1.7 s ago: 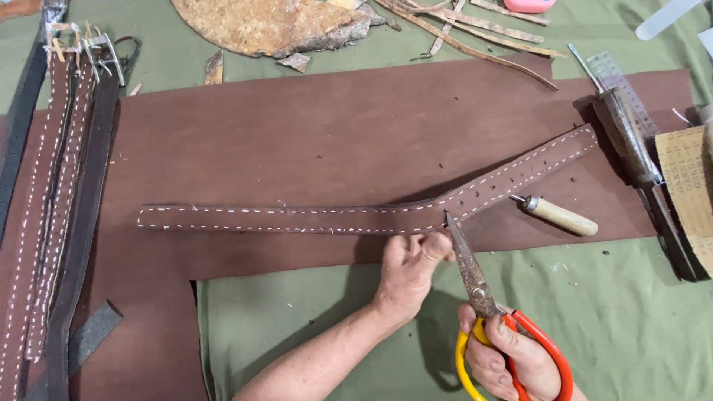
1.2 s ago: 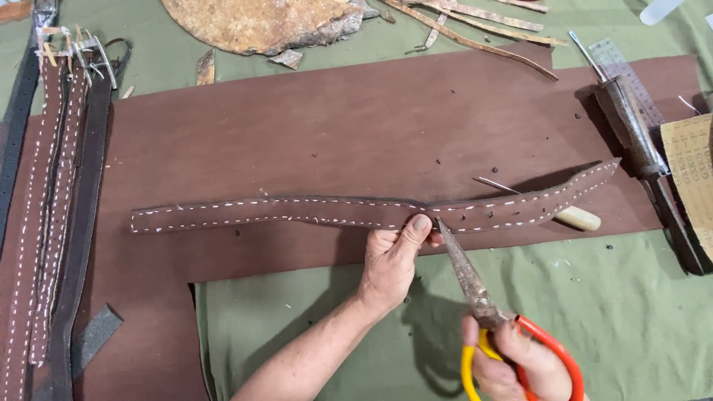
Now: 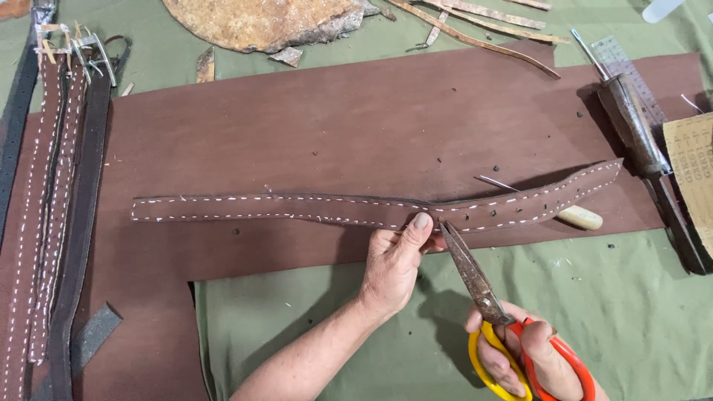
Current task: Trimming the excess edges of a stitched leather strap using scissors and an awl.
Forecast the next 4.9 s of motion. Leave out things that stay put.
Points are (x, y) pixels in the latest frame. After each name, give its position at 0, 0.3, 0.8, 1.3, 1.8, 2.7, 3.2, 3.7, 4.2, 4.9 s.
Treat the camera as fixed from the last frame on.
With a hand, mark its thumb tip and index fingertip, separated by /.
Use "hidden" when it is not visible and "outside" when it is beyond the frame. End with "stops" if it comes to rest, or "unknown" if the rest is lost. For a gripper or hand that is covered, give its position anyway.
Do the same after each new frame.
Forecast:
scissors with red and yellow handles: (496, 315) (496, 314) (497, 310) (500, 309) (512, 308) (500, 306) (498, 309) (499, 311) (493, 303) (474, 304)
left hand: (426, 220)/(439, 239) (425, 219)/(439, 237) (422, 217)/(435, 237) (426, 217)/(431, 248) (426, 222)/(437, 231) (424, 216)/(436, 232) (422, 218)/(437, 248) (425, 220)/(435, 239) (440, 238)/(477, 238) (437, 246)/(469, 256)
right hand: (543, 324)/(464, 331) (541, 321)/(464, 328) (543, 313)/(469, 328) (543, 314)/(471, 326) (547, 311)/(485, 328) (526, 314)/(474, 329) (542, 315)/(472, 330) (526, 318)/(473, 335) (533, 301)/(474, 330) (493, 306)/(461, 329)

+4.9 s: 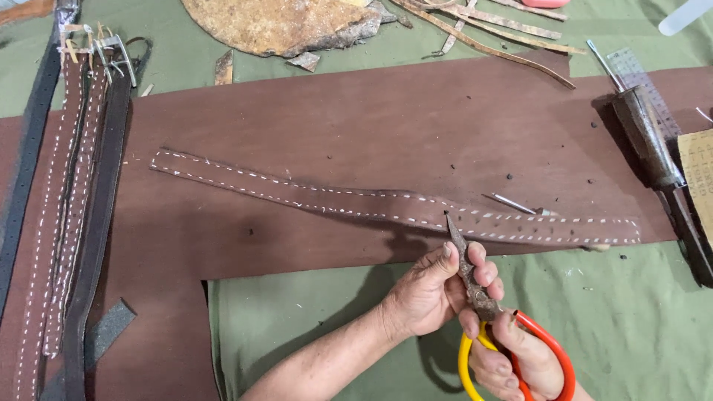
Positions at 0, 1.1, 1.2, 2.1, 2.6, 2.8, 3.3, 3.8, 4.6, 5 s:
brown stitched leather strap with punched holes: (394, 206) (400, 212) (399, 212) (403, 224) stops
scissors with red and yellow handles: (487, 310) (530, 280) (522, 275) (522, 265) (524, 264) (524, 265) (520, 270) (525, 262) (519, 263) (517, 264)
left hand: (452, 251)/(483, 262) (440, 231)/(442, 250) (441, 230)/(447, 248) (454, 248)/(462, 266) (452, 249)/(459, 264) (450, 249)/(453, 258) (456, 250)/(456, 268) (456, 250)/(458, 264) (458, 253)/(449, 283) (452, 252)/(451, 279)
right hand: (506, 313)/(473, 334) (501, 333)/(538, 263) (497, 322)/(531, 256) (504, 298)/(533, 244) (517, 282)/(537, 245) (546, 286)/(542, 249) (510, 299)/(529, 255) (502, 301)/(537, 240) (498, 307)/(527, 240) (500, 302)/(526, 242)

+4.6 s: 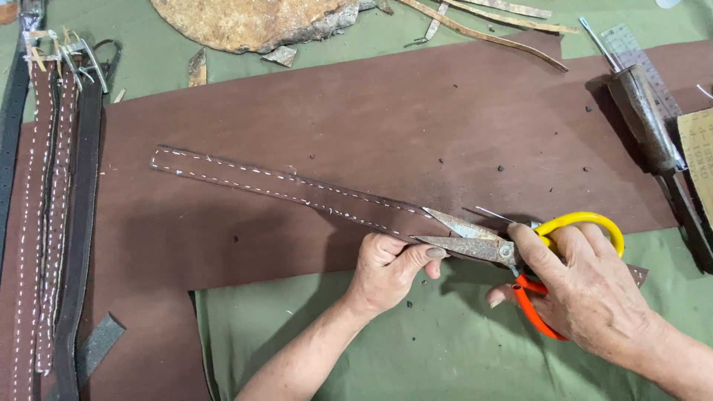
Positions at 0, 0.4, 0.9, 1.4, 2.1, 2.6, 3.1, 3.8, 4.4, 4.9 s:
brown stitched leather strap with punched holes: (390, 218) (389, 218) (391, 218) (390, 219) (395, 217) (400, 224) (411, 225) (411, 199) (405, 209) (398, 212)
scissors with red and yellow handles: (507, 253) (505, 254) (506, 257) (510, 265) (518, 255) (532, 247) (529, 258) (550, 239) (505, 324) (496, 324)
left hand: (441, 246)/(434, 278) (437, 246)/(437, 273) (441, 246)/(436, 272) (446, 251)/(439, 279) (442, 252)/(451, 260) (442, 267)/(452, 266) (439, 277)/(455, 269) (446, 243)/(447, 253) (438, 236)/(452, 244) (436, 239)/(444, 248)
right hand: (487, 299)/(514, 229) (489, 293)/(513, 232) (493, 286)/(516, 241) (495, 302)/(512, 248) (502, 297)/(525, 232) (548, 268)/(537, 211) (547, 264)/(534, 224) (543, 283)/(535, 210) (558, 320)/(470, 338) (550, 324)/(464, 339)

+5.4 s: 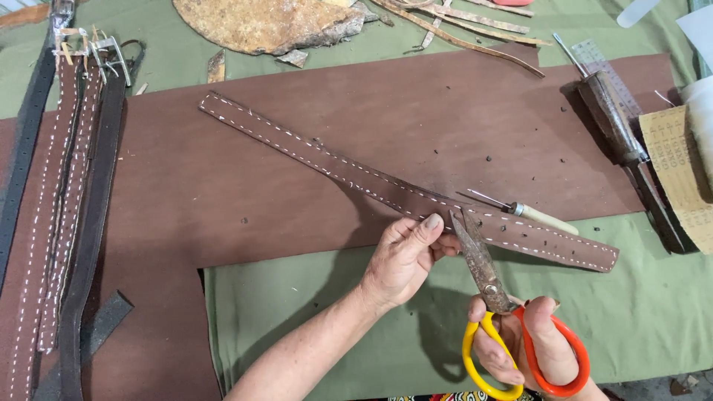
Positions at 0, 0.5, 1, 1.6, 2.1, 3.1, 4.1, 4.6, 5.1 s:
left hand: (437, 222)/(444, 235) (445, 225)/(462, 250) (443, 224)/(461, 243) (462, 254)/(508, 256) (464, 257)/(494, 272) (435, 216)/(441, 230) (435, 225)/(445, 240) (441, 235)/(456, 256) (437, 243)/(447, 262)
right hand: (552, 298)/(471, 322) (557, 308)/(478, 327) (531, 312)/(475, 331) (520, 304)/(479, 323) (501, 311)/(489, 259) (592, 335)/(509, 368) (547, 297)/(463, 325) (549, 306)/(467, 327) (549, 317)/(468, 334)

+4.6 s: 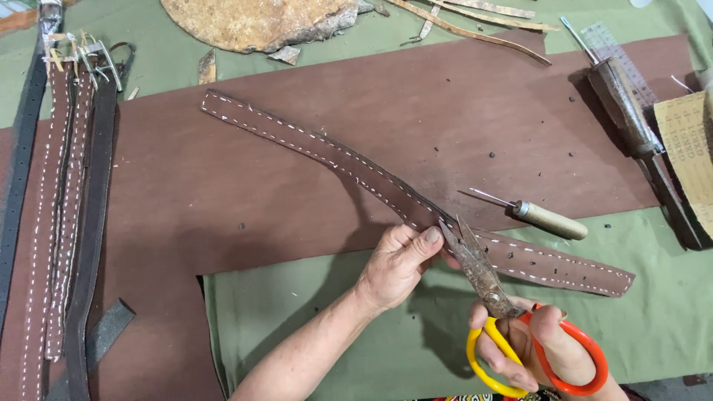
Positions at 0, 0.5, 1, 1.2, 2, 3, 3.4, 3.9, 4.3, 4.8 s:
brown stitched leather strap with punched holes: (410, 207) (410, 204) (408, 195) (404, 190) (412, 199) (410, 216) (412, 212) (403, 203) (383, 188) (400, 228)
scissors with red and yellow handles: (501, 306) (499, 317) (488, 314) (492, 313) (622, 239) (609, 152) stops
awl with wooden handle: (539, 217) (539, 217) (539, 217) (539, 217) (539, 217) (539, 217) (539, 216) (562, 251) (585, 250) (594, 286)
left hand: (440, 235)/(457, 256) (436, 243)/(448, 263) (434, 236)/(438, 252) (432, 230)/(429, 252) (442, 233)/(439, 251) (440, 222)/(424, 219) (432, 217)/(414, 218) (430, 217)/(409, 221) (405, 207)/(403, 199) (377, 185)/(368, 205)
right hand: (555, 309)/(469, 329) (555, 320)/(471, 336) (501, 330)/(466, 337) (501, 333)/(474, 340) (598, 265)/(593, 236) (489, 284)/(497, 254) (536, 232)/(552, 201) (541, 282)/(532, 246) (569, 279)/(587, 276) (587, 250)/(583, 249)

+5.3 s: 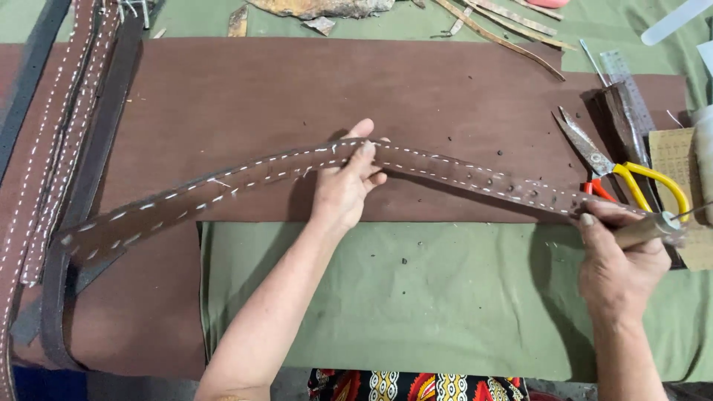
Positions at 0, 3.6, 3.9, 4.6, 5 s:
brown stitched leather strap with punched holes: (379, 154) (400, 158) (396, 157) (413, 167) (422, 224)
awl with wooden handle: (648, 228) hidden hidden (634, 236) (707, 212)
short brown stitched belt with buckle: (69, 145) (6, 120) (24, 112) (44, 156) (44, 156)
left hand: (368, 144)/(367, 125) outside (30, 132)/(27, 124) (310, 152)/(328, 170) (321, 127)/(342, 132)
right hand: (587, 215)/(599, 218) (569, 212)/(565, 202) (565, 211)/(560, 201) (599, 217)/(614, 220) (712, 220)/(668, 220)

